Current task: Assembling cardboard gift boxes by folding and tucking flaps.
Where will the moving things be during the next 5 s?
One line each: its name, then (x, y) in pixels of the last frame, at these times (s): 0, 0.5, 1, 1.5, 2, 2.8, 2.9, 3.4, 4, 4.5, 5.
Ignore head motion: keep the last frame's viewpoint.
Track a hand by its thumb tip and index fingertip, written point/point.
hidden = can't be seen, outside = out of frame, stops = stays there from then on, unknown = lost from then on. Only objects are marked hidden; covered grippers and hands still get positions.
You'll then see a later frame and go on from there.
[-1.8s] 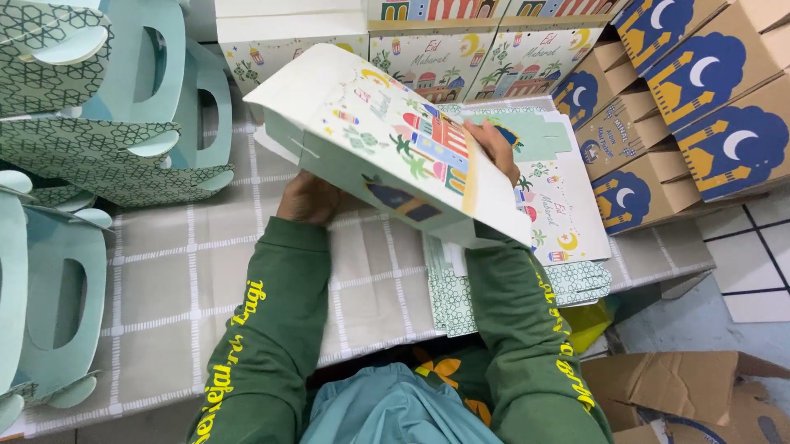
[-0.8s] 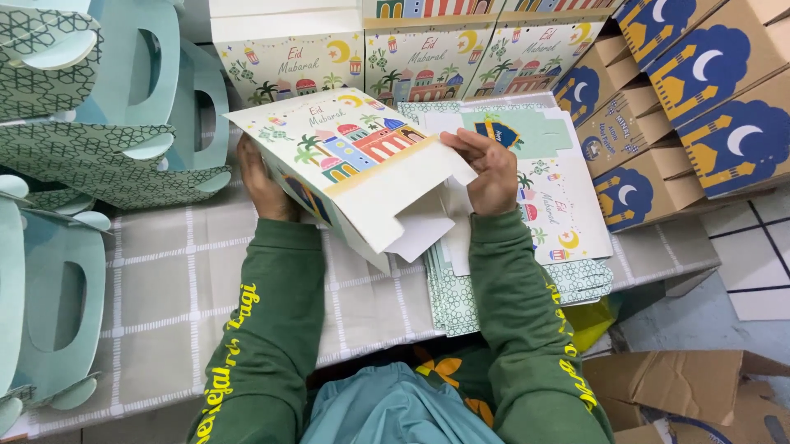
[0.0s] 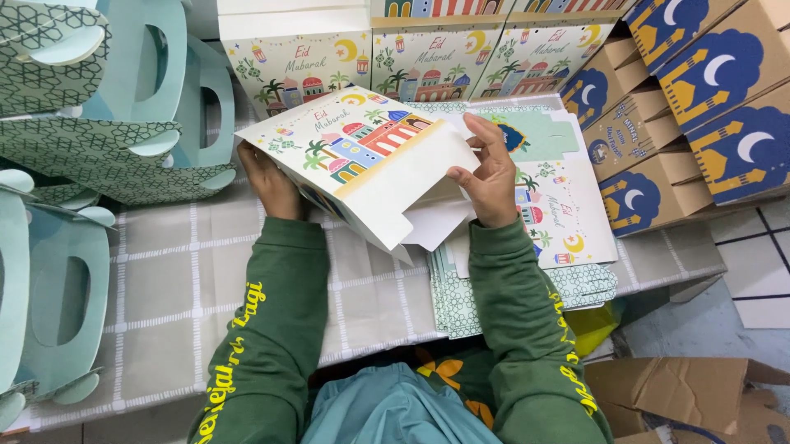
white Eid Mubarak gift box: (360, 163) (344, 196) (376, 175) (401, 164) (401, 159) (418, 156) (414, 156) (411, 158) (419, 162) (425, 166) (383, 159)
left hand: (253, 149)/(266, 136) (269, 146)/(252, 130) (305, 143)/(269, 126) (375, 207)/(337, 150) (371, 204)/(351, 163) (352, 197)/(358, 153) (338, 189)/(349, 150) (342, 168)/(350, 136) (362, 193)/(365, 144) (403, 236)/(414, 175) (329, 208)/(332, 198)
right hand: (448, 169)/(472, 116) (423, 206)/(416, 151) (465, 155)/(450, 144) (512, 144)/(484, 141) (476, 142)/(465, 136) (521, 151)/(489, 109) (522, 170)/(494, 107) (492, 184)/(495, 102) (477, 169)/(481, 131) (473, 168)/(487, 132) (458, 194)/(451, 186)

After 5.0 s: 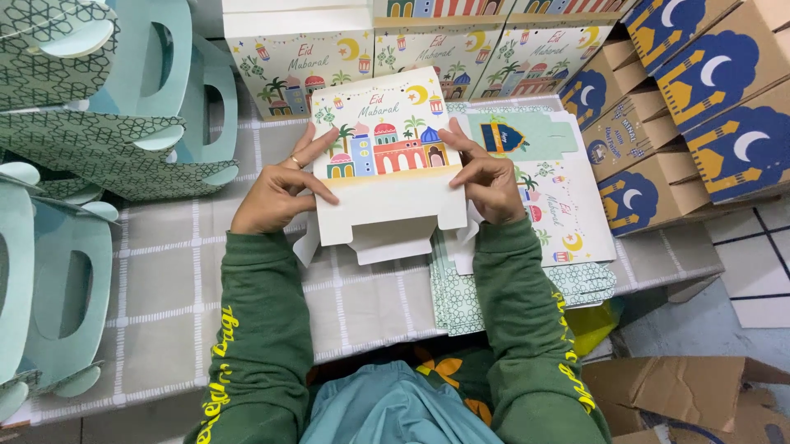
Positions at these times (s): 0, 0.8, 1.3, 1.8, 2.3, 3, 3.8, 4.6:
white Eid Mubarak gift box: (385, 158) (378, 160) (376, 160) (384, 157) (382, 156) (377, 146) (387, 142) (389, 141)
left hand: (331, 206)/(335, 196) (333, 215)/(346, 179) (335, 200)/(333, 157) (328, 231)/(334, 149) (344, 204)/(333, 149) (340, 174)/(316, 131) (368, 190)/(318, 109) (363, 188)/(317, 112)
right hand: (458, 193)/(452, 185) (448, 193)/(442, 195) (437, 210)/(432, 158) (431, 181)/(447, 137) (427, 185)/(446, 134) (418, 211)/(484, 116) (419, 174)/(487, 120) (411, 174)/(472, 118)

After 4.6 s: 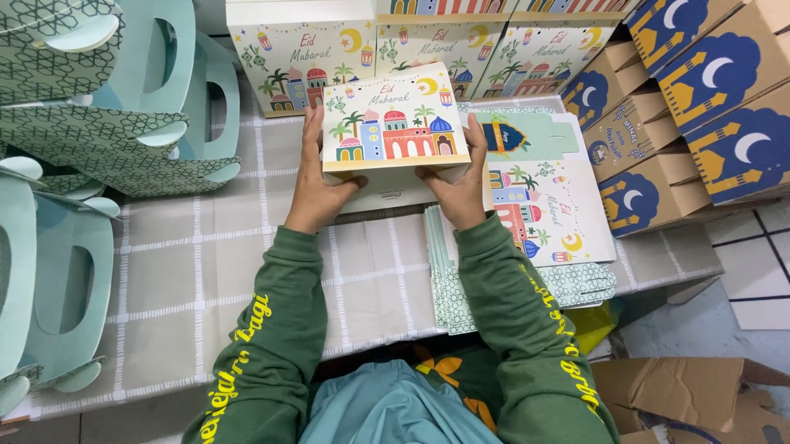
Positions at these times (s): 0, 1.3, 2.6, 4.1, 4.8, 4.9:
white Eid Mubarak gift box: (391, 138) (393, 138) (389, 137) (347, 139) (375, 156) (382, 156)
left hand: (365, 185)/(320, 108) (361, 184)/(343, 119) (357, 184)/(336, 120) (237, 162)/(240, 109) (325, 160)/(318, 111) (333, 166)/(325, 114)
right hand: (413, 172)/(475, 115) (413, 167)/(465, 118) (435, 182)/(461, 123) (418, 175)/(435, 141) (424, 177)/(411, 142) (435, 176)/(419, 137)

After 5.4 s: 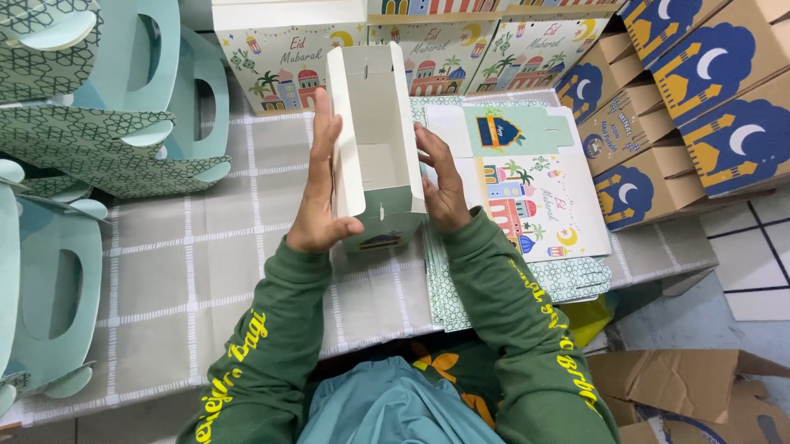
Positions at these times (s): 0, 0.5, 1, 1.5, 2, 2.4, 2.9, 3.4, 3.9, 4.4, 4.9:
white Eid Mubarak gift box: (375, 148) (361, 139) (350, 130) (354, 146) (360, 149) (352, 142) (326, 142) (343, 149) (354, 167) (363, 159) (346, 171)
left hand: (370, 238)/(343, 114) (295, 157)/(328, 125) (344, 176)/(341, 140) (344, 158)/(341, 160) (328, 162)/(324, 166) (298, 145)/(308, 138) (277, 138)/(282, 132) (317, 159)/(342, 142) (295, 155)/(316, 170) (355, 207)/(376, 199) (333, 167)/(330, 146)
right hand: (422, 181)/(420, 131) (406, 155)/(393, 113) (343, 141)/(388, 152) (354, 159)/(370, 153) (407, 152)/(411, 145) (417, 137)/(423, 123) (407, 127)/(406, 107) (374, 157)/(417, 165) (381, 124)/(372, 99) (367, 113)/(370, 134) (370, 160)/(378, 156)

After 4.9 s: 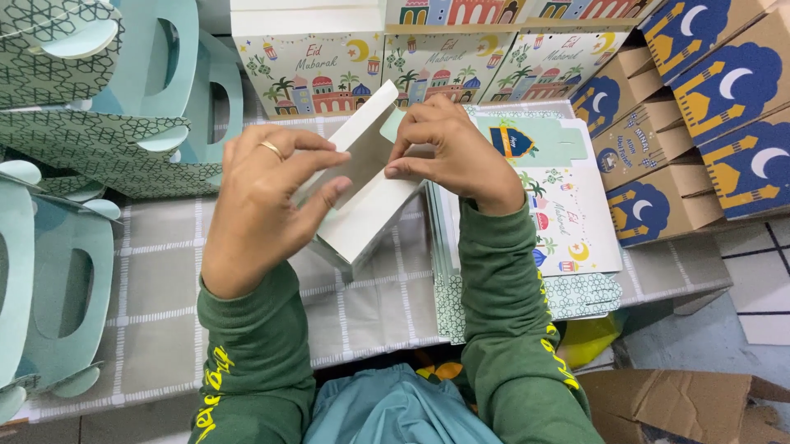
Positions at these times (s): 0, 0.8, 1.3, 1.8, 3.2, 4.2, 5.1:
white Eid Mubarak gift box: (360, 183) (357, 150) (364, 141) (357, 144) (375, 154) (374, 166) (363, 169)
left hand: (348, 180)/(346, 159) (343, 171)/(351, 165) (312, 152)/(309, 149) (291, 154)/(294, 154) (377, 181)/(379, 115) (333, 199)/(373, 160) (320, 196)/(326, 131)
right hand: (384, 172)/(392, 168) (371, 165)/(369, 167) (399, 157)/(403, 155) (425, 145)/(422, 136) (390, 112)/(378, 95) (392, 102)/(401, 84) (383, 139)/(409, 122)

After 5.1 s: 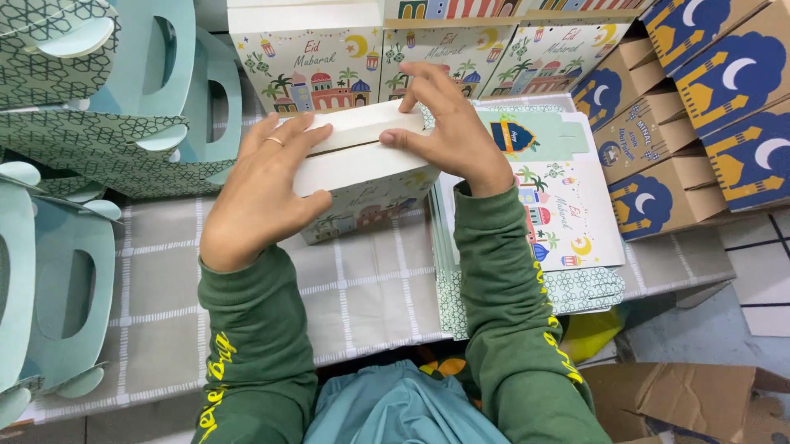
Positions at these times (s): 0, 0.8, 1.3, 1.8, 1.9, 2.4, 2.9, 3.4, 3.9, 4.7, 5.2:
left hand: (320, 194)/(325, 128) (337, 151)/(338, 112) (297, 130)/(309, 112) (280, 137)/(286, 109) (281, 136)/(288, 109) (376, 138)/(368, 111) (386, 143)/(393, 121) (385, 143)/(395, 119) (370, 117)/(370, 94) (342, 111)/(345, 100) (335, 110)/(340, 100)
right hand: (383, 136)/(409, 118) (378, 132)/(378, 108) (381, 121)/(380, 115) (382, 121)/(380, 117) (382, 125)/(385, 117) (380, 137)/(370, 129) (417, 134)/(411, 124) (394, 109)/(390, 88) (372, 137)/(374, 90) (398, 121)/(395, 103) (400, 120)/(397, 106)

